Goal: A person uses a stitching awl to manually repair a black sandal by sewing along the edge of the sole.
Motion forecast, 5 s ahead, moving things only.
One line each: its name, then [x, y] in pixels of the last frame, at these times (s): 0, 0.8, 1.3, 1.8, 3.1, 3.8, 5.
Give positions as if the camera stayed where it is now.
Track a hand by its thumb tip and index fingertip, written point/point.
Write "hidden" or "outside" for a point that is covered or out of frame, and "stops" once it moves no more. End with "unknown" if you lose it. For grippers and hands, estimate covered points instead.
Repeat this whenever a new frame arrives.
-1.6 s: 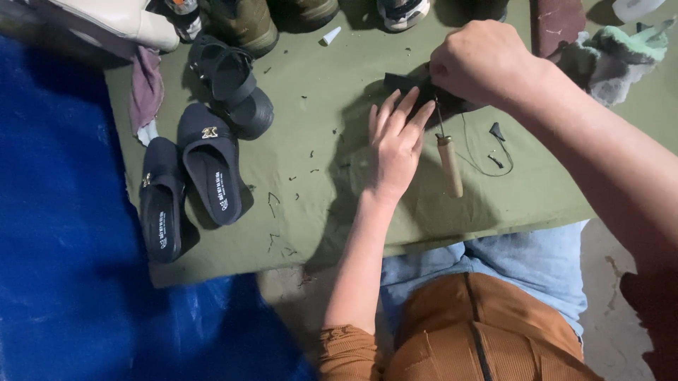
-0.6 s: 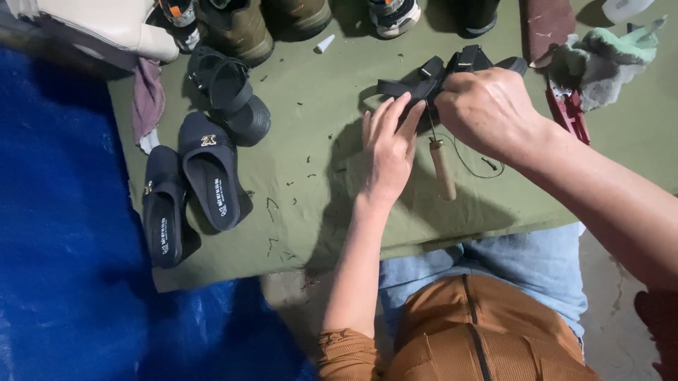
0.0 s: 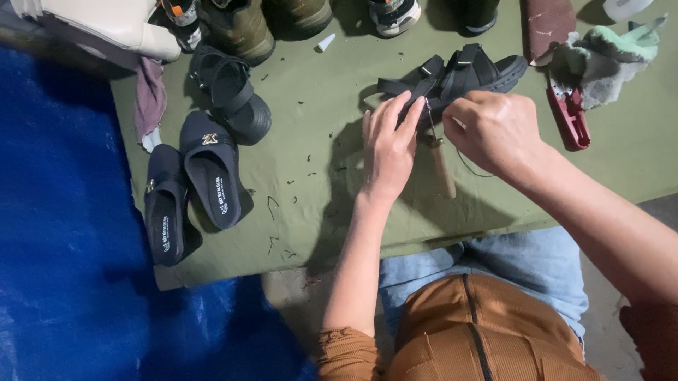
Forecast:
wooden-handled stitching awl: [439, 156] [439, 156] [439, 156] [439, 156] [445, 142] [453, 144] [446, 138]
black thread: [469, 168] [500, 160] [422, 204] [413, 206] [407, 241] hidden [408, 237]
left hand: [411, 128]/[421, 99] [412, 126]/[417, 99] [414, 123]/[412, 93] [419, 136]/[418, 111] [419, 140]/[426, 132] [436, 143]/[435, 132] [432, 120]/[411, 102]
right hand: [453, 120]/[458, 119] [451, 190]/[452, 191] [427, 258]/[435, 262] [461, 213]/[474, 207] [444, 157]/[444, 133] [449, 154]/[445, 133] [449, 145]/[438, 135]

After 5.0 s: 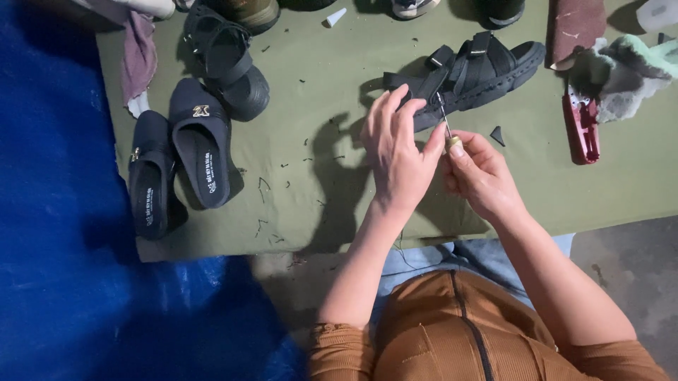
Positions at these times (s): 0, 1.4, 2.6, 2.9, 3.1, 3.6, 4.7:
black thread: [402, 243] [408, 246] [403, 199] [402, 204] [403, 207] [403, 208] [407, 228]
left hand: [441, 122]/[422, 100] [429, 139]/[427, 128] [413, 113]/[412, 109] [407, 125]/[410, 113] [410, 127]/[414, 118] [409, 135]/[404, 132] [447, 114]/[442, 104]
right hand: [455, 148]/[444, 137] [459, 140]/[445, 133] stops

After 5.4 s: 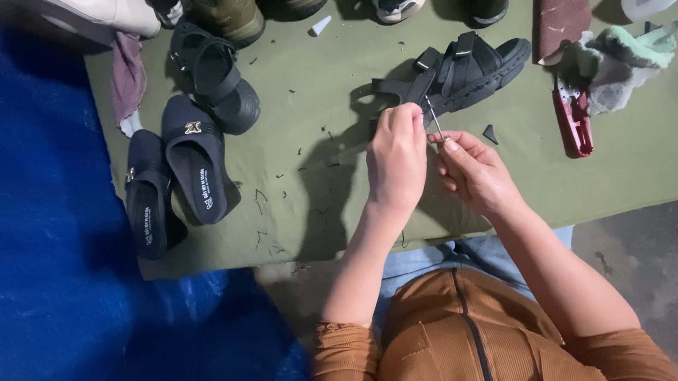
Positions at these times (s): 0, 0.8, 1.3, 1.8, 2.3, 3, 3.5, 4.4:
black thread: [403, 233] [400, 219] [400, 220] [398, 214] [397, 217] [396, 210] [402, 220] [401, 225]
left hand: [414, 116]/[417, 110] [400, 127]/[408, 99] [428, 127]/[411, 98] [418, 123]/[402, 88] [415, 118]/[401, 87] [415, 123]/[418, 101] stops
right hand: [449, 142]/[433, 138] [449, 137]/[434, 132] [446, 129]/[430, 129] [441, 139]/[432, 128] [440, 139]/[428, 128] [445, 134]/[423, 133] [435, 146]/[436, 133] [438, 153]/[442, 137]

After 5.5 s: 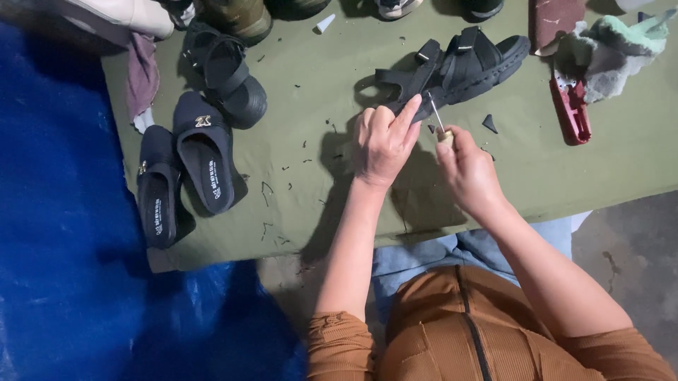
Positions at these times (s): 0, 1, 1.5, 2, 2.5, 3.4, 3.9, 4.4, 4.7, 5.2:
black strappy sandal: [453, 76] [454, 79] [452, 76] [440, 57] [437, 43] stops
wooden-handled stitching awl: [445, 137] [449, 139] [447, 141] [453, 108] [448, 90] [445, 103] [436, 102] [440, 107] [438, 109] [433, 105]
black thread: [400, 212] [401, 211] [399, 210] [397, 203] [396, 182] stops
left hand: [415, 114]/[416, 97] [416, 114]/[419, 97] [409, 111]/[416, 97] [413, 98]/[409, 80] [408, 84]/[403, 62] stops
right hand: [442, 148]/[444, 132] [447, 142]/[439, 134] [444, 142]/[433, 141] [448, 126]/[455, 103] [452, 92]/[441, 103] [441, 116]/[448, 97] [450, 100]/[423, 105] [433, 120]/[440, 99] [436, 118]/[440, 103] [446, 102]/[421, 102]

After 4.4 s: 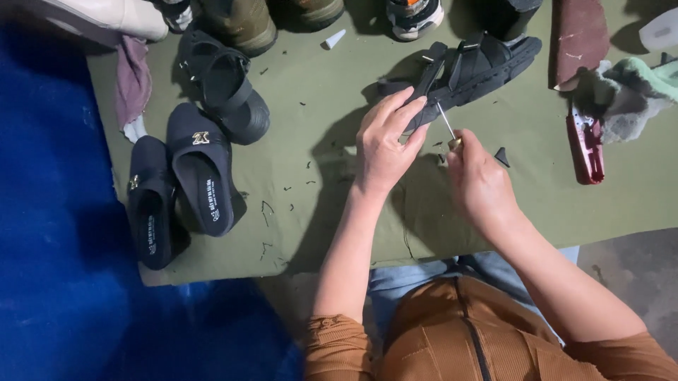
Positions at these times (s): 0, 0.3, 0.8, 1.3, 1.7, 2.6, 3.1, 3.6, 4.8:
black strappy sandal: [463, 79] [463, 81] [463, 79] [464, 79] [466, 79] [466, 82] [467, 83] [469, 82] [462, 64]
wooden-handled stitching awl: [457, 143] [455, 146] [454, 148] [455, 145] [452, 151] [458, 153] [456, 149] [461, 154] [456, 127]
left hand: [427, 120]/[425, 100] [427, 121]/[425, 101] [428, 119]/[426, 98] [428, 120]/[426, 99] [428, 119]/[428, 98] [426, 123]/[429, 101] [429, 123]/[429, 102] [428, 123]/[428, 101] [421, 116]/[421, 85]
right hand: [449, 157]/[456, 134] [453, 157]/[456, 138] [468, 147]/[440, 144] [449, 154]/[454, 133] [464, 149]/[437, 140] [469, 155]/[443, 151] [456, 160]/[450, 144] [474, 151]/[452, 155] [458, 128]/[442, 123]

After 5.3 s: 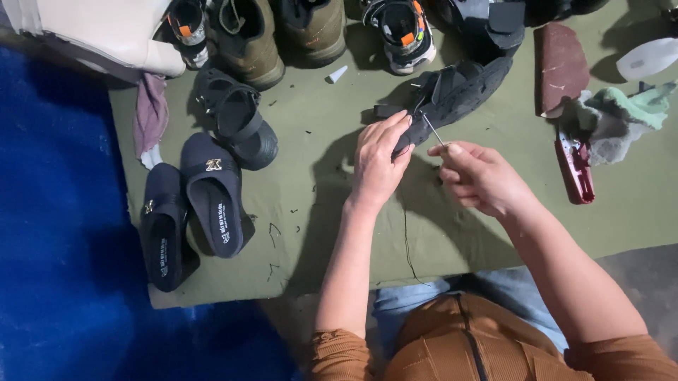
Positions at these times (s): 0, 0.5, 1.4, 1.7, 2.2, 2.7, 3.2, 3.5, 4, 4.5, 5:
left hand: [412, 145]/[411, 119] [411, 146]/[410, 119] [411, 145]/[410, 119] [411, 145]/[409, 120] [416, 153]/[416, 127] [430, 142]/[412, 125] [409, 124]/[415, 120] [404, 131]/[409, 137] [403, 115]/[415, 122] [407, 101]/[426, 113] [404, 95]/[413, 100]
right hand: [451, 148]/[432, 151] [439, 159]/[446, 151] [443, 144]/[436, 150] [437, 150]/[437, 144] [450, 161]/[435, 161] [451, 162]/[434, 160] [450, 160]/[435, 159] stops

